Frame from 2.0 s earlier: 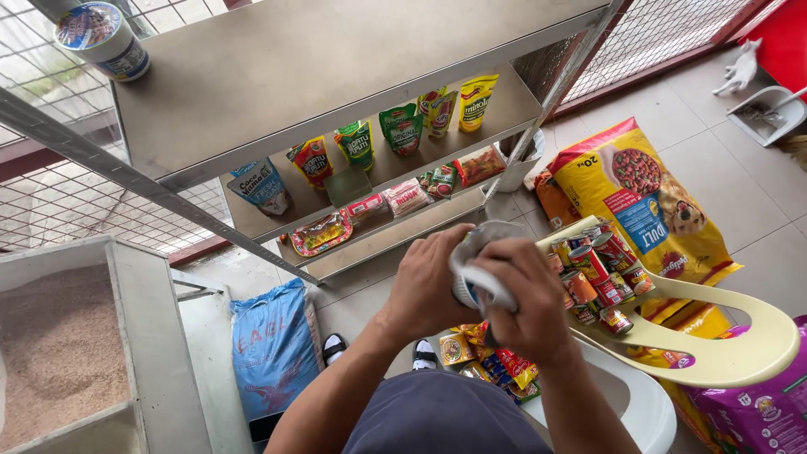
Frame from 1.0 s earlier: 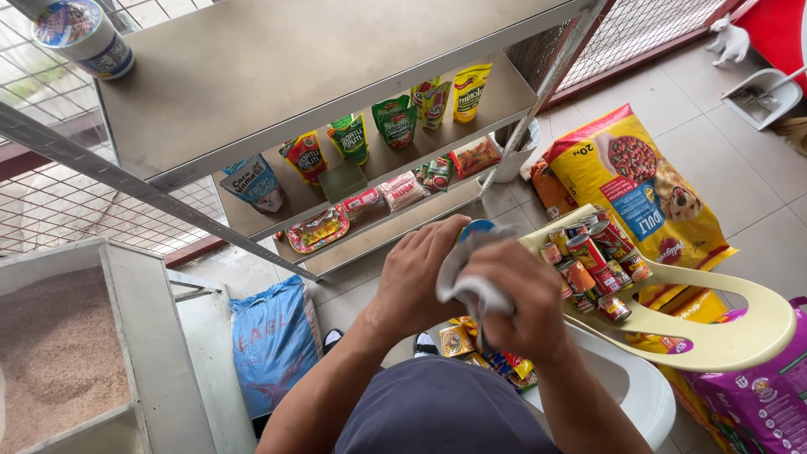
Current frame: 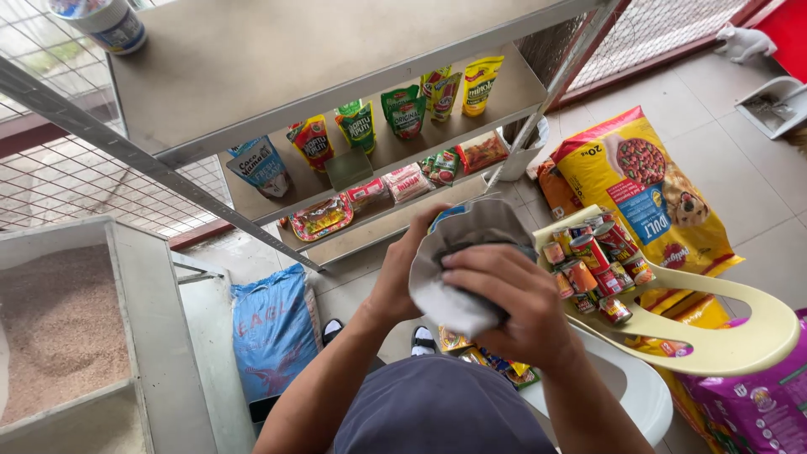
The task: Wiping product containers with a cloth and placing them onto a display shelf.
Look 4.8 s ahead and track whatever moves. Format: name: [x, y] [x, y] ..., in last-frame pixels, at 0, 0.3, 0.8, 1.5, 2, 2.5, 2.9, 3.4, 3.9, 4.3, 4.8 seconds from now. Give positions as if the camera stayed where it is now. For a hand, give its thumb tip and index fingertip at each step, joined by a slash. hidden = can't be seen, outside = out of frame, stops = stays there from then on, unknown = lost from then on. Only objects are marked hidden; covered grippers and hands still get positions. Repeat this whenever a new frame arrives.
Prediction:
instant noodle cup with blue lid: [451, 224] [441, 266] [444, 263] [446, 227] [431, 224] [435, 213] [437, 207] [432, 225] [420, 230] [431, 221] [436, 243]
grey wiping cloth: [459, 267] [466, 248] [463, 238] [455, 279] [439, 283] [440, 264] [441, 265] [447, 276] [443, 252] [451, 268] [469, 237]
left hand: [471, 288]/[449, 207] [476, 303]/[447, 210] [466, 298]/[438, 208] [451, 272]/[437, 200] [430, 263]/[426, 193] [441, 278]/[438, 198] [445, 282]/[438, 197] [437, 293]/[447, 213] [441, 293]/[429, 200] [445, 275]/[431, 195] [457, 285]/[443, 194]
right hand: [460, 297]/[461, 265] [465, 298]/[459, 240] [466, 275]/[451, 234] [469, 318]/[441, 281] [458, 316]/[423, 279] [454, 300]/[425, 263] [453, 302]/[424, 268] [447, 326]/[420, 285] [460, 299]/[422, 266] [459, 308]/[430, 284] [478, 282]/[449, 253]

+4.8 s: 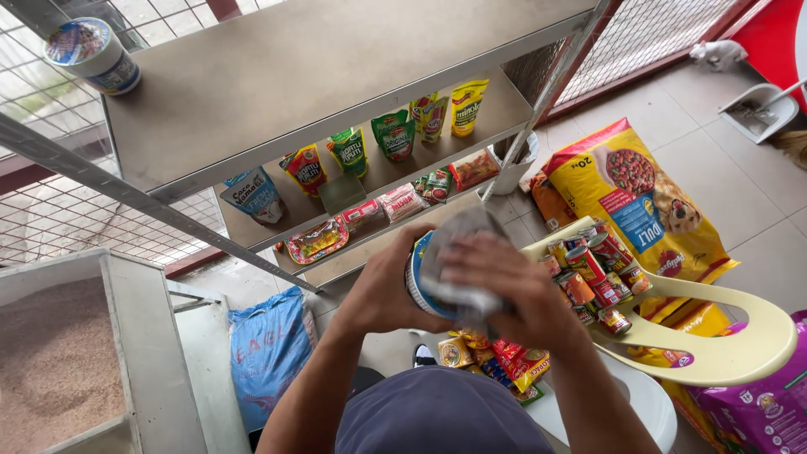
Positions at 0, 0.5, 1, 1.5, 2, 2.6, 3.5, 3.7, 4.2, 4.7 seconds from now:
instant noodle cup with blue lid: [429, 272] [435, 268] [443, 267] [411, 274] [373, 284] hidden hidden [311, 260] [308, 247] [330, 247]
grey wiping cloth: [460, 267] [464, 251] [473, 253] [437, 265] [396, 264] [322, 293] [287, 300] [283, 332] [319, 277] [348, 263]
left hand: [452, 314]/[434, 224] [454, 314]/[429, 221] [465, 311]/[437, 221] [441, 304]/[397, 226] [410, 318]/[368, 235] [349, 325]/[330, 240] [331, 321]/[312, 249] [314, 294]/[293, 226] [327, 294]/[299, 207] [347, 286]/[322, 204]
right hand: [472, 312]/[441, 285] [457, 286]/[446, 252] [467, 271]/[451, 236] [430, 286]/[416, 251] [393, 306]/[373, 264] [335, 327]/[312, 281] [301, 321]/[292, 278] [278, 346]/[272, 307] [311, 294]/[304, 260] [342, 281]/[338, 249]

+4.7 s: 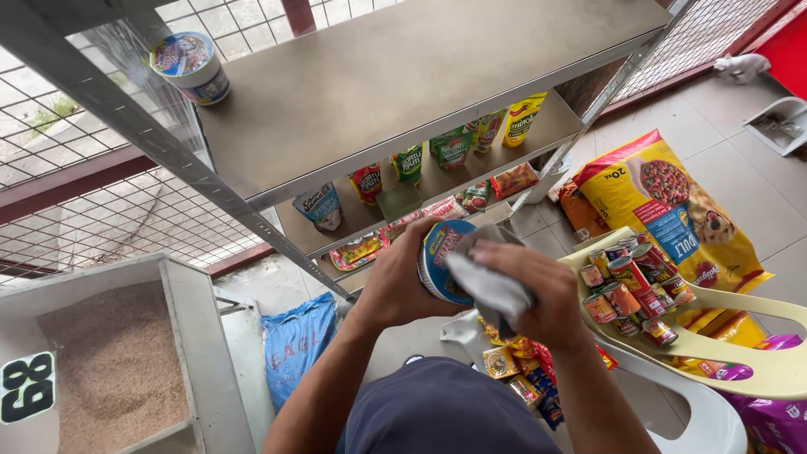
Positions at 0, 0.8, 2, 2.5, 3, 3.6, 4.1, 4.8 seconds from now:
instant noodle cup with blue lid: [446, 259] [511, 238] [564, 285] [550, 284] [565, 290] hidden hidden [522, 281]
grey wiping cloth: [487, 277] [544, 301] [610, 272] [589, 276] [606, 284] [584, 293] [568, 288] [584, 291]
left hand: [466, 298]/[438, 215] [524, 275]/[505, 208] [581, 334]/[561, 234] [574, 325]/[552, 228] [580, 337]/[563, 240] [569, 331]/[554, 237] [565, 343]/[555, 247] [519, 271]/[529, 232]
right hand: [481, 295]/[475, 263] [541, 320]/[532, 279] [607, 280]/[601, 242] [589, 295]/[578, 258] [597, 309]/[591, 269] [589, 316]/[573, 276] [582, 305]/[566, 263] [576, 331]/[593, 259]

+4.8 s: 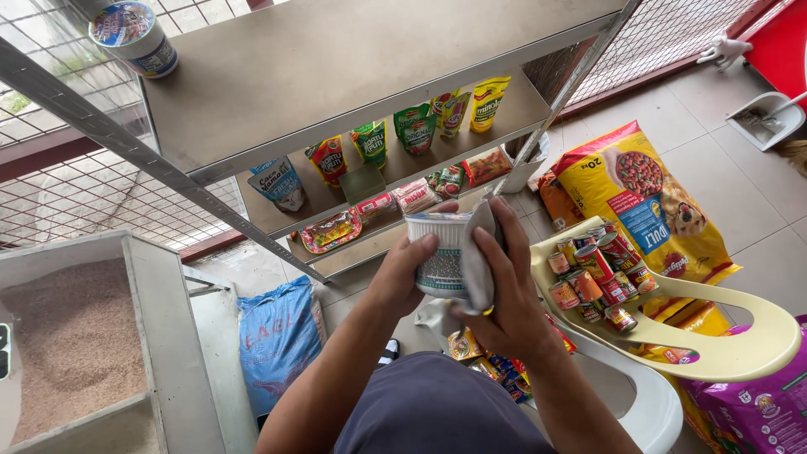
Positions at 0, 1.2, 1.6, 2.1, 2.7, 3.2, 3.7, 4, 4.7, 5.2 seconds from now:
instant noodle cup with blue lid: [440, 255] [442, 254] [451, 266] [447, 263] [437, 260] [415, 263] [393, 265] [379, 254] [377, 248] [390, 254]
grey wiping cloth: [477, 259] [470, 254] [485, 239] [484, 241] [478, 233] [437, 254] [419, 269] [389, 260] [395, 255] [399, 257]
left hand: [430, 242]/[454, 209] [433, 224]/[459, 217] [443, 232]/[465, 229] [423, 219]/[456, 227] [417, 227]/[443, 219] [405, 227]/[434, 227] [399, 240]/[409, 225] [383, 252]/[383, 210] [382, 245]/[394, 215] [377, 228]/[410, 234]
right hand: [467, 297]/[487, 228] [434, 287]/[479, 207] [487, 235]/[518, 188] [479, 228]/[490, 205] [473, 274]/[499, 192] [420, 281]/[452, 209] [399, 278]/[427, 229] [363, 289]/[400, 219] [379, 261]/[408, 216] [375, 285]/[418, 213]

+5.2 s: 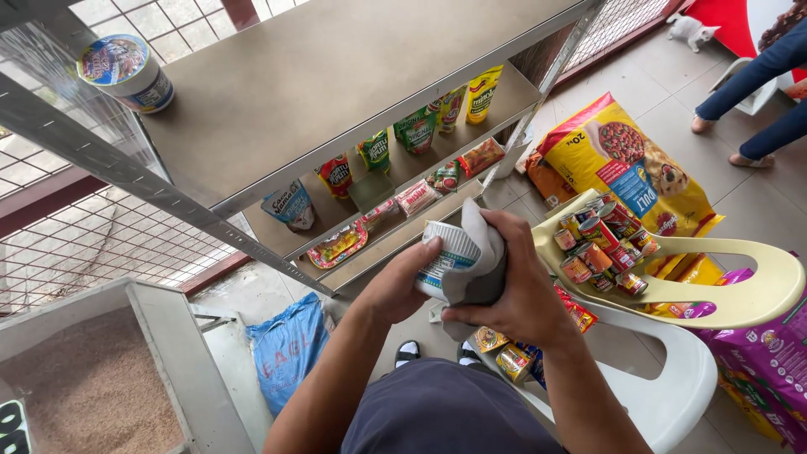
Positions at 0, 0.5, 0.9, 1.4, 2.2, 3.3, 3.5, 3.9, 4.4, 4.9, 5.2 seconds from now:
instant noodle cup with blue lid: [446, 261] [450, 261] [454, 269] [447, 272] [443, 276] [438, 279] [448, 286] [446, 273] [491, 264] [531, 251] [546, 263]
grey wiping cloth: [478, 265] [491, 267] [494, 269] [491, 271] [479, 277] [486, 287] [503, 265] [488, 276] [542, 258] [590, 239] [595, 252]
left hand: [432, 237]/[460, 238] [454, 248]/[468, 237] [449, 245]/[468, 246] [458, 259]/[460, 237] [439, 249]/[452, 232] [449, 280]/[440, 234] [432, 261]/[451, 251] [452, 260]/[465, 257] [484, 244]/[496, 244] [537, 242]/[530, 222] [551, 247]/[540, 229]
right hand: [455, 296]/[492, 218] [467, 271]/[494, 226] [476, 265]/[497, 231] [480, 259]/[504, 234] [462, 273]/[491, 235] [471, 286]/[490, 255] [516, 258]/[529, 233] [470, 314]/[510, 226] [530, 260]/[544, 232] [579, 246]/[595, 211] [584, 251]/[600, 224]

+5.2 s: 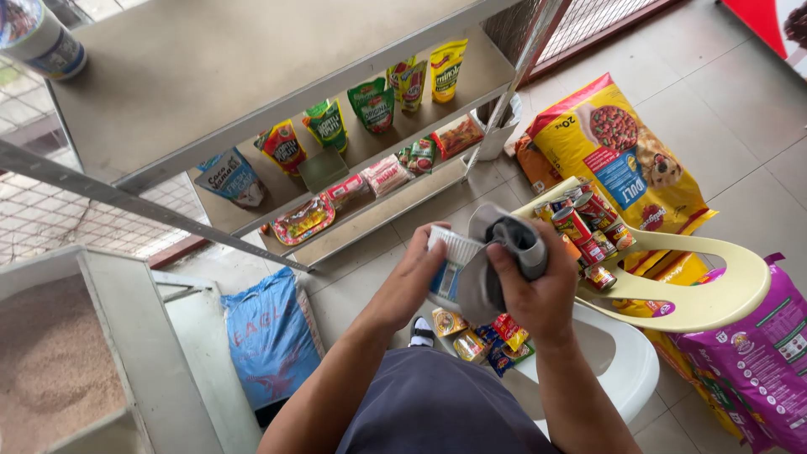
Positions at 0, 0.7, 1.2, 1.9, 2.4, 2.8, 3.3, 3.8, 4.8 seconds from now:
instant noodle cup with blue lid: [450, 266] [467, 266] [445, 286] [449, 281] [449, 274] [449, 282] [455, 283] [452, 272] [446, 282]
grey wiping cloth: [497, 259] [503, 273] [491, 286] [484, 286] [490, 284] [489, 293] [503, 273] [486, 275] [485, 288]
left hand: [450, 251]/[452, 229] [463, 257]/[455, 226] [454, 265]/[459, 238] [444, 276]/[451, 246] [450, 263]/[446, 235] [459, 276]/[453, 239] [457, 272]/[449, 233] [457, 263]/[444, 226] [453, 260]/[441, 224]
right hand: [485, 256]/[505, 229] [473, 296]/[517, 234] [468, 295]/[495, 250] [454, 325]/[494, 242] [463, 293]/[493, 243] [461, 300]/[492, 245] [487, 269]/[510, 239] [464, 304]/[513, 221] [462, 310]/[490, 254]

